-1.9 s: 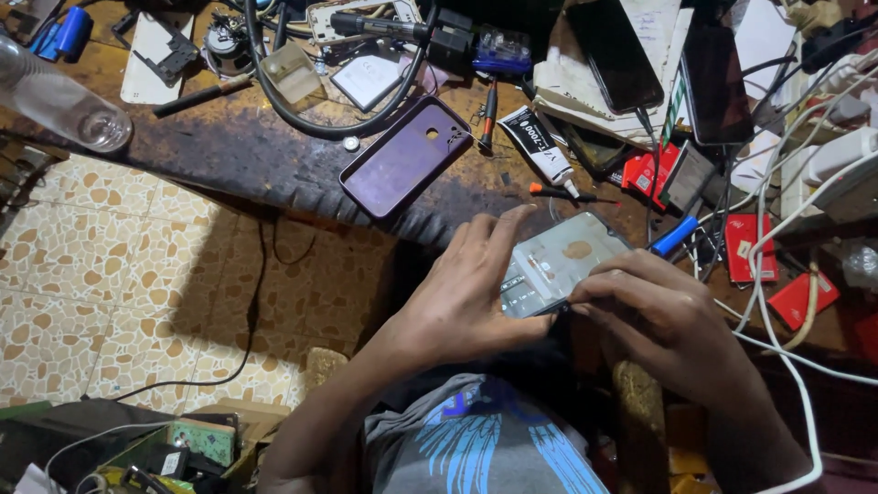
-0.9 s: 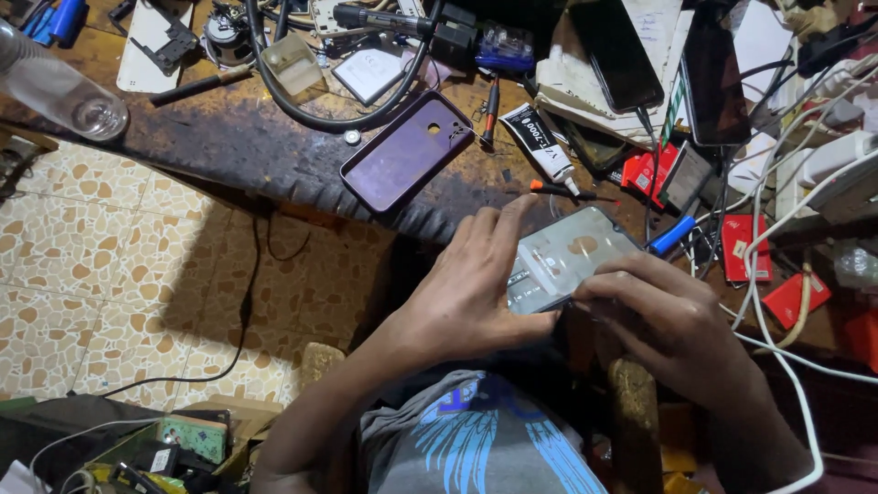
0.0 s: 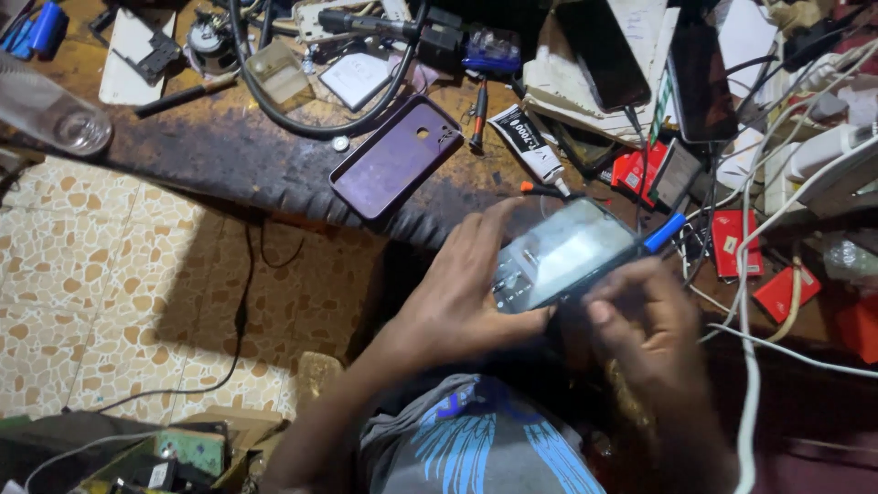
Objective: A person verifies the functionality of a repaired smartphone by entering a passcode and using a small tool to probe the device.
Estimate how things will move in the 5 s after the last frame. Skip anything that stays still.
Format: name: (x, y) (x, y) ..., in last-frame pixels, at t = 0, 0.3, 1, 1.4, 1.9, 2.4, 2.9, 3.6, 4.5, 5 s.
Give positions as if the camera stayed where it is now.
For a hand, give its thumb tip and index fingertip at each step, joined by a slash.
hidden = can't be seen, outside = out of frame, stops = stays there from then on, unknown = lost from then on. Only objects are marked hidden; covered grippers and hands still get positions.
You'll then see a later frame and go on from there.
smartphone with teal frame: (562, 257) (571, 257) (569, 255) (571, 259) (572, 259) (569, 259) (572, 260) (580, 263) (576, 272) (581, 274)
left hand: (547, 313)/(523, 205) (576, 317)/(528, 207) (575, 310)/(522, 207) (578, 315)/(523, 213) (574, 318)/(523, 210) (574, 318)/(519, 211) (579, 318)/(524, 213) (583, 321)/(536, 214) (578, 329)/(539, 222) (583, 328)/(544, 224)
right hand: (597, 305)/(606, 300) (588, 304)/(590, 313) (590, 301)/(592, 310) (583, 305)/(595, 317) (586, 300)/(594, 314) (585, 302)/(585, 314) (600, 306)/(589, 311) (594, 309)/(581, 298) (590, 320)/(576, 306) (595, 316)/(577, 295)

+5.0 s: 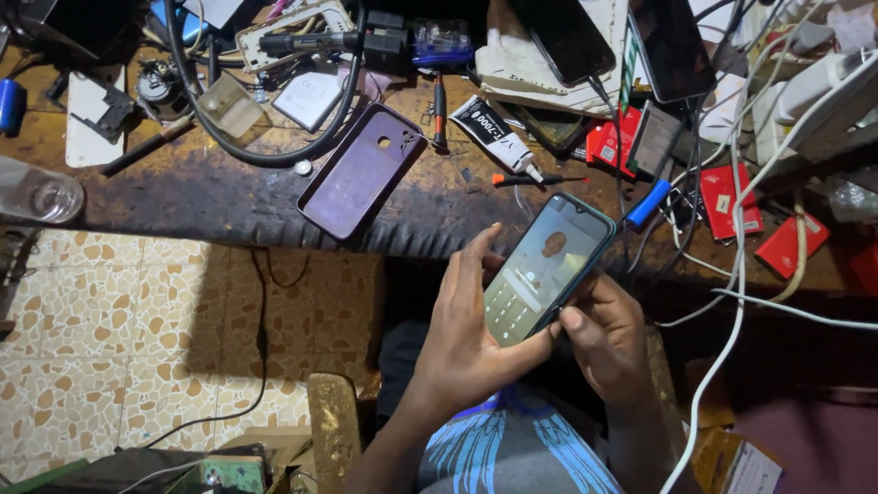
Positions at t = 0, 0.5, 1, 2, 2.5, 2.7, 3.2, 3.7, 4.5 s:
smartphone with teal frame: (546, 270) (542, 269) (538, 268) (466, 261) stops
black screwdriver with orange cap: (535, 180) (535, 180) (535, 180) (538, 179) (482, 281) (457, 278) (456, 268) (455, 266) (452, 274)
left hand: (549, 329)/(500, 225) (555, 325)/(483, 229) (545, 326)/(485, 226) (505, 275)/(445, 227) stops
right hand: (568, 311)/(551, 290) (568, 310)/(555, 306) (585, 305)/(571, 307) (572, 199)/(579, 186) (507, 291)/(520, 287) (498, 288)/(507, 289) (499, 283)/(510, 287) (495, 285)/(506, 287) (494, 287)/(503, 288)

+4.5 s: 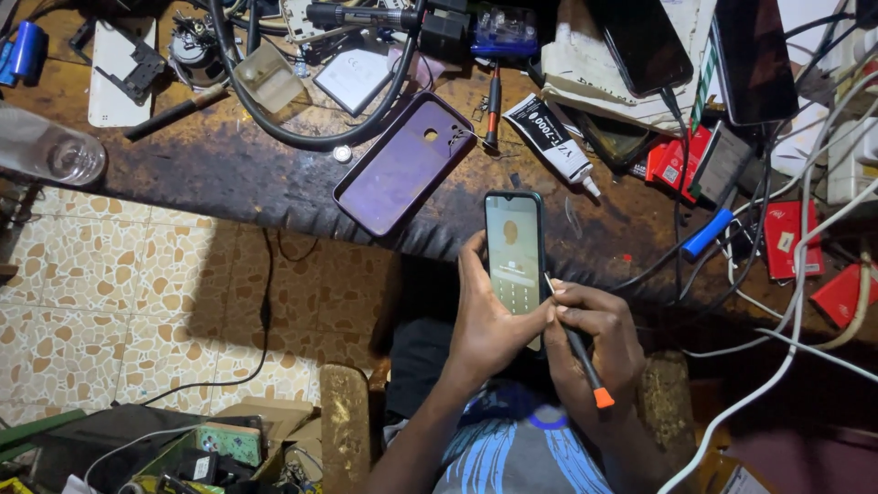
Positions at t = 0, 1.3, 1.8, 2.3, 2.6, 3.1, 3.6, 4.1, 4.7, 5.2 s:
smartphone with teal frame: (516, 270) (516, 270) (516, 270) (524, 268) (522, 268) (522, 271) (529, 292) (543, 294) stops
black screwdriver with orange cap: (578, 344) (580, 345) (637, 316) (598, 298) (607, 292) (593, 296) (609, 296) (623, 298) (621, 303) (629, 307)
left hand: (558, 299)/(491, 233) (552, 299)/(498, 232) (559, 297)/(491, 232) (564, 298)/(494, 231) (564, 307)/(494, 231) (559, 303)/(495, 235) (572, 330)/(509, 250) (588, 347)/(523, 247) (597, 343)/(527, 243) (597, 350)/(530, 244)
right hand: (551, 314)/(561, 317) (551, 315)/(567, 319) (607, 292)/(598, 281) (551, 275)/(555, 271) (566, 269)/(552, 268) (552, 276)/(557, 283) (570, 283)/(565, 308) (578, 287)/(571, 296) (572, 288)/(569, 301) (576, 293)/(572, 303)

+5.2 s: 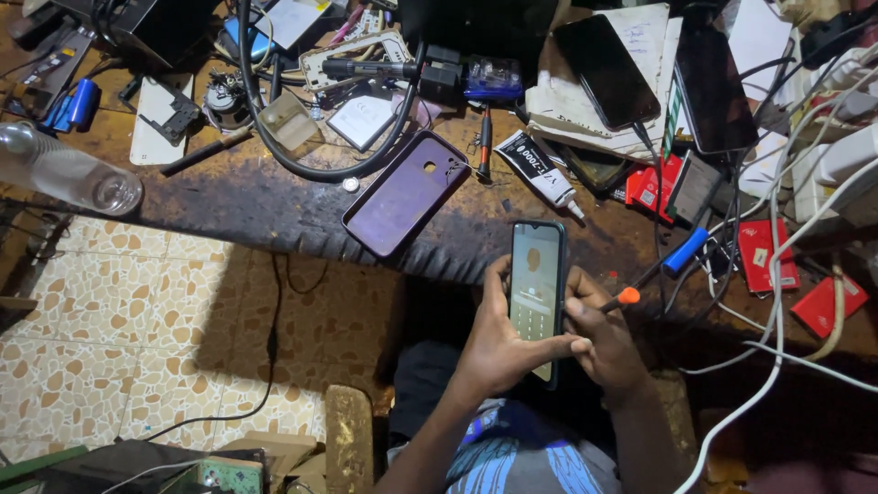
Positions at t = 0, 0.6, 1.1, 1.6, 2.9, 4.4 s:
smartphone with teal frame: (536, 299) (544, 301) (548, 301) (551, 299) (529, 293) (528, 281)
black screwdriver with orange cap: (606, 307) (615, 313) (621, 313) (624, 316) (609, 321) (573, 266)
left hand: (580, 347)/(518, 257) (591, 353)/(520, 257) (598, 354)/(525, 258) (598, 356)/(522, 256) (577, 344)/(502, 254) (554, 345)/(492, 261)
right hand: (561, 299)/(559, 310) (570, 302)/(561, 305) (576, 301)/(561, 299) (575, 299)/(560, 295) (574, 300)/(569, 302) (569, 282)/(556, 248)

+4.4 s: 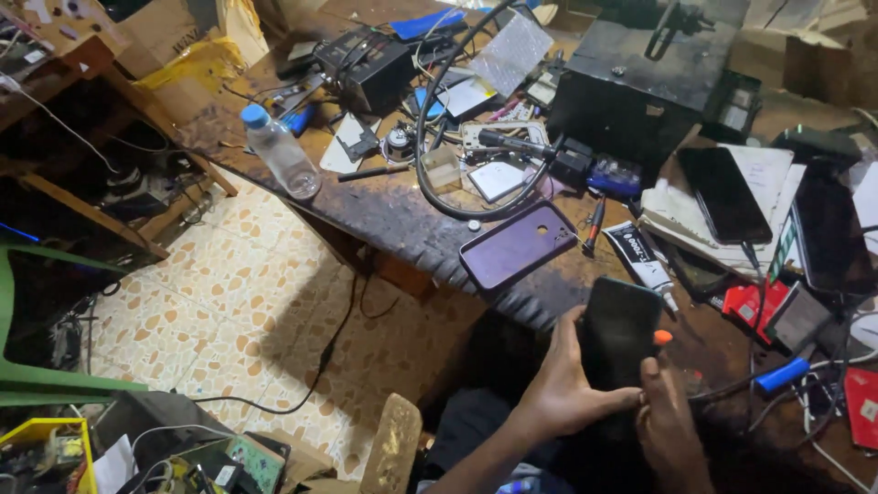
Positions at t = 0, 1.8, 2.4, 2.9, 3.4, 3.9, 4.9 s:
smartphone with teal frame: (617, 343) (633, 281) (650, 349) (677, 422) (632, 392) (630, 400) (627, 404)
black screwdriver with orange cap: (660, 349) (685, 264) (711, 347) (740, 424) (677, 387) (718, 430) (721, 444)
folded banknote: hidden outside (634, 184) (742, 240) (665, 212) stops
left hand: (642, 391)/(593, 311) outside (601, 176)/(610, 160) (684, 250)/(694, 230) (634, 410)/(636, 384) (642, 417)/(632, 368) (646, 425)/(619, 362)
right hand: (654, 360)/(645, 329) (684, 199)/(607, 176) (678, 353)/(660, 348) (707, 438)/(694, 427) (686, 403)/(647, 368) (678, 423)/(673, 413) (686, 428)/(681, 425)

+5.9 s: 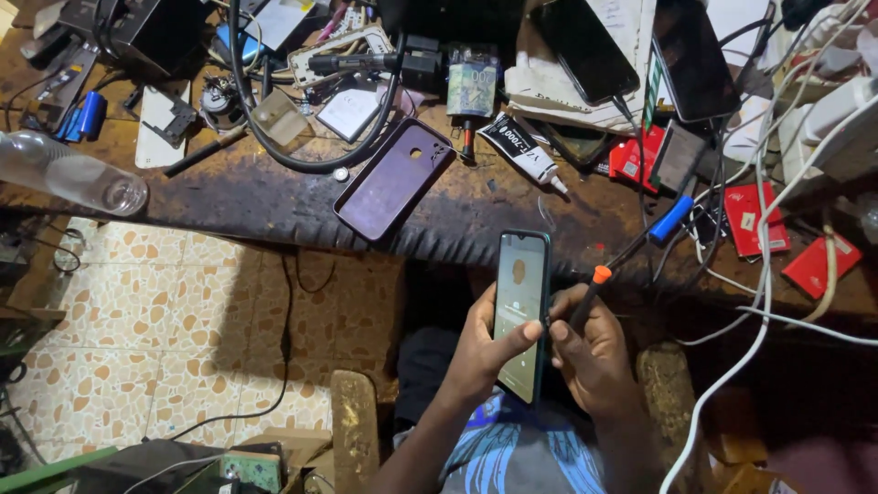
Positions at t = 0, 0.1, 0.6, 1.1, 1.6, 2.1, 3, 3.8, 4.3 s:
smartphone with teal frame: (521, 314) (523, 315) (530, 324) (530, 322) (532, 323) (537, 328) (532, 322) (524, 321) (525, 323)
black screwdriver with orange cap: (584, 303) (584, 305) (586, 317) (584, 313) (588, 320) (588, 325) (670, 383) (603, 395) (598, 408)
left hand: (538, 324)/(536, 294) (541, 325)/(538, 299) (546, 332)/(545, 300) (538, 329)/(543, 294) (543, 328)/(549, 299) (549, 332)/(559, 308) (533, 322)/(546, 300) (535, 327)/(537, 297) (538, 330)/(540, 298)
right hand: (557, 322)/(558, 316) (556, 325)/(558, 318) (565, 329)/(563, 340) (565, 327)/(560, 338) (567, 330)/(562, 344) (567, 333)/(567, 350) (665, 388)/(632, 360) (558, 349)/(561, 353) (560, 357)/(564, 359)

